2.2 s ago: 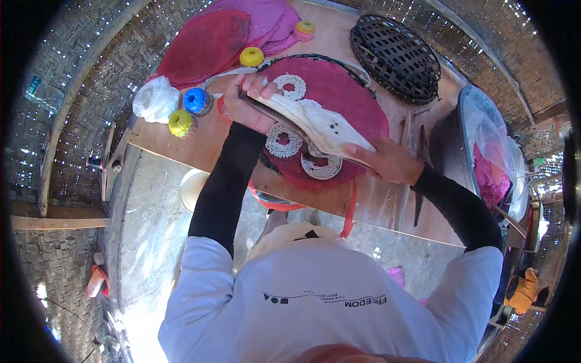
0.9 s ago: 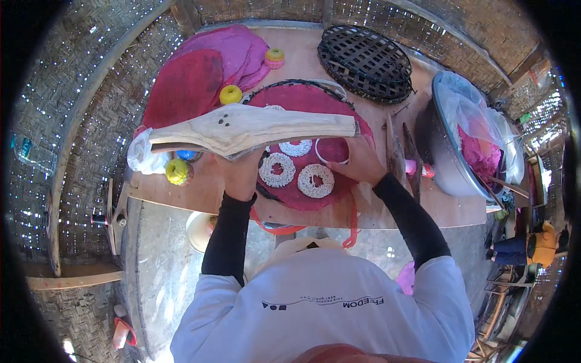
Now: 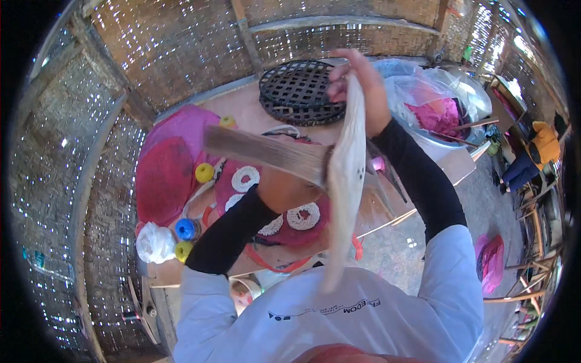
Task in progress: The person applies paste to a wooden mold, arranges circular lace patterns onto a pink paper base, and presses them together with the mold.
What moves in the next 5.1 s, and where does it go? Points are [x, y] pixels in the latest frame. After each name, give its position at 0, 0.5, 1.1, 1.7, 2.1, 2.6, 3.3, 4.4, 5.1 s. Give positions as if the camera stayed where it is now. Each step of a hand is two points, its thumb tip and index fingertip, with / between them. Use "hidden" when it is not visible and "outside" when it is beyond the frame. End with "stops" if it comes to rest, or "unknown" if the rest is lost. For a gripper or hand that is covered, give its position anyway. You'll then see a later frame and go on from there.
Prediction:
pale wooden plunger with crossbar handle: [350, 168] [468, 138] [374, 46] [281, 77] [277, 85] [290, 87] [329, 82] [256, 84] [306, 96]
press barrel with dark wooden handles: [313, 168] [299, 168] [326, 41] [263, 121] [262, 127] [285, 129] [353, 107] [298, 101] [227, 100]
paste-covered spatula: hidden hidden [433, 126] [428, 135] [418, 145] [411, 140] [386, 104] [350, 104] [423, 135]
left hand: [328, 173]/[329, 151] [306, 189]/[312, 170] [348, 46]/[334, 33] [272, 85]/[257, 84] [274, 96]/[258, 98] [291, 102]/[273, 106] [359, 97]/[352, 93] [300, 98]/[283, 81] [252, 93]/[249, 85]
right hand: [349, 56]/[329, 61] [466, 116]/[460, 90] [412, 73]/[407, 74] [451, 136]/[452, 137] [438, 146]/[439, 148] [423, 145]/[429, 154] [408, 115]/[408, 111] [377, 133]/[376, 123] [427, 127]/[429, 127]

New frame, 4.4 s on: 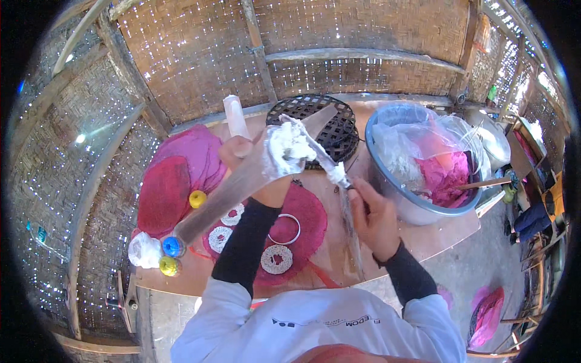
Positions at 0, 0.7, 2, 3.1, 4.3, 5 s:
pale wooden plunger with crossbar handle: [239, 132] [278, 154] [313, 221] [283, 205] [282, 200] [237, 174]
press barrel with dark wooden handles: [280, 152] [199, 154] [282, 240] [271, 220] [275, 216] [236, 200]
paste-covered spatula: [327, 163] [422, 191] hidden hidden hidden hidden
left hand: [282, 148]/[266, 130] [222, 148]/[222, 139] [300, 257]/[293, 242] [207, 177]/[217, 183] [212, 180]/[230, 172] [255, 201]/[244, 182]
right hand: [354, 197]/[356, 184] [427, 182]/[430, 183] [312, 256]/[312, 201] [305, 198]/[303, 220] [306, 201]/[322, 218] [294, 247]/[278, 209]

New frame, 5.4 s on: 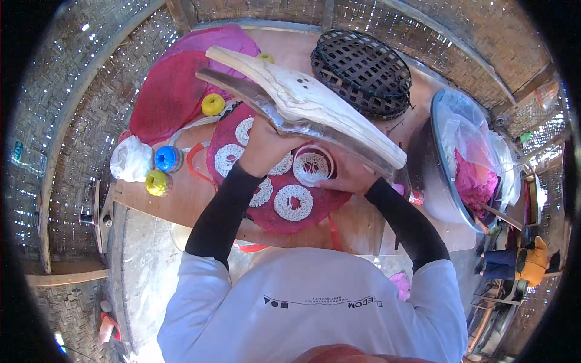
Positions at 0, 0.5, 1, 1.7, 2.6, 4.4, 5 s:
pale wooden plunger with crossbar handle: [298, 93] [296, 98] [425, 140] [418, 129] [219, 220] [157, 176] [301, 130]
press barrel with dark wooden handles: [289, 124] [278, 124] [377, 136] [378, 130] hidden [104, 217] [264, 157]
white plastic ring mold: [313, 164] [327, 160] [344, 154] stops
round woven tray with pink mat: [281, 163] [281, 163] [281, 163] [286, 159] [281, 157] [290, 143] [277, 153]
left hand: [313, 137]/[305, 109] [299, 141]/[299, 119] [212, 195]/[191, 190] [255, 217]/[233, 215] [253, 222]/[208, 198] [178, 184]/[162, 168] [212, 151]/[241, 104]
right hand: [320, 185]/[318, 141] [361, 136]/[355, 109] [396, 202]/[376, 172] [397, 192]/[380, 167] [303, 118]/[298, 115] [346, 169]/[346, 163] [331, 188]/[316, 189]

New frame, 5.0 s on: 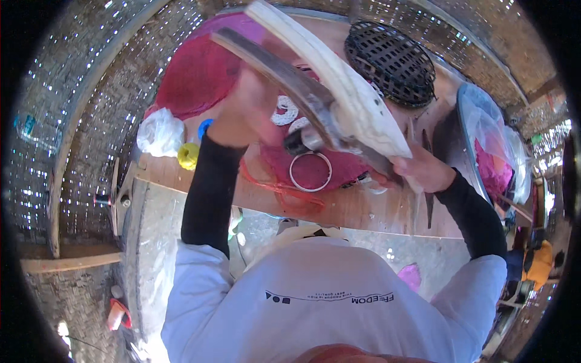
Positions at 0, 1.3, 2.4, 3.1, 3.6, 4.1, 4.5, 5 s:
pale wooden plunger with crossbar handle: [359, 104] [321, 130] [230, 104] [238, 107] [285, 136] [461, 122] [505, 205] [443, 131]
press barrel with dark wooden handles: [322, 127] [311, 151] [240, 131] [237, 132] [292, 139] [359, 151] [359, 188] [371, 154]
white plastic ring mold: [310, 172] [310, 172] [309, 172] [338, 148] [345, 145] stops
left hand: [286, 112]/[309, 74] [228, 102]/[233, 117] [270, 125]/[263, 116] [257, 124]/[253, 119] [309, 139]/[303, 120] [360, 159]/[380, 139] [369, 193]/[377, 174] [396, 132]/[386, 111]
right hand: [389, 157]/[368, 161] [350, 142]/[377, 160] [313, 190]/[324, 144] [332, 169]/[354, 126] [408, 110]/[403, 103] [450, 105]/[464, 65] [551, 217]/[555, 215] [486, 149]/[477, 145]

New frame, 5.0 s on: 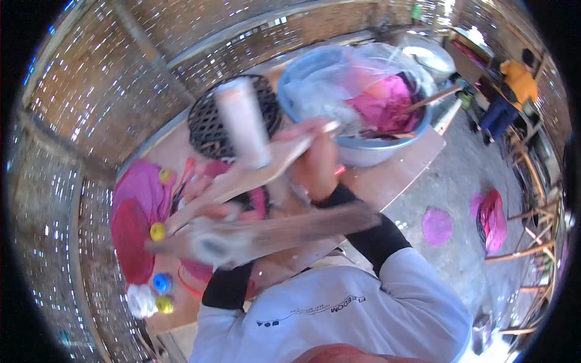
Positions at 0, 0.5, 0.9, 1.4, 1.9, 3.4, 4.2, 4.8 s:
pale wooden plunger with crossbar handle: [254, 168] [170, 162] [193, 156] [199, 156] [209, 146] [213, 124] [158, 137] [158, 137]
press barrel with dark wooden handles: [216, 245] [151, 240] [181, 218] [190, 209] [201, 197] [251, 147] [193, 150] [183, 155]
paste-covered spatula: [381, 137] [371, 139] [368, 121] [346, 142] [351, 130] [346, 108] [259, 143] [250, 156]
left hand: [218, 214]/[205, 204] [162, 201]/[144, 207] [188, 184]/[164, 196] [196, 179]/[172, 191] [203, 165]/[179, 175] [240, 137]/[220, 137] [203, 144]/[185, 137] [199, 152]/[183, 145]
right hand: [321, 118]/[309, 127] [385, 146]/[388, 135] [390, 116]/[386, 114] [356, 140]/[358, 144] [373, 130]/[371, 134] [397, 102]/[386, 93] [329, 153]/[323, 138] [328, 164]/[310, 147]

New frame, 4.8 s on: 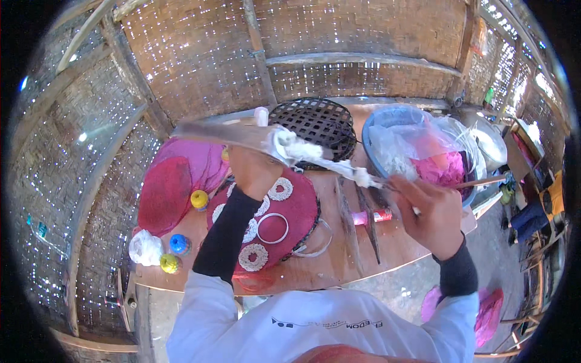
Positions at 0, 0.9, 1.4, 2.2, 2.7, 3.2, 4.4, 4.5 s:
pale wooden plunger with crossbar handle: [261, 118] [253, 131] [251, 122] [272, 217] [309, 191] [304, 205] [273, 198] [273, 201]
press barrel with dark wooden handles: [275, 143] [283, 150] [281, 140] [220, 170] [241, 218] [262, 235] [261, 215] [262, 217]
paste-covered spatula: [347, 170] [323, 180] [325, 195] hidden hidden hidden hidden hidden
left hand: [290, 148]/[280, 135] [287, 151]/[271, 136] [289, 146]/[268, 130] [231, 184]/[230, 167] [258, 226]/[246, 209] [274, 251]/[269, 229] [200, 172]/[212, 170] [201, 175]/[214, 176]
right hand: [397, 201]/[390, 183] [348, 217]/[353, 199] [362, 231]/[364, 217] [305, 191]/[245, 220] [308, 204]/[314, 160] [300, 238]/[302, 171] [296, 197]/[297, 220] [296, 199]/[296, 221]

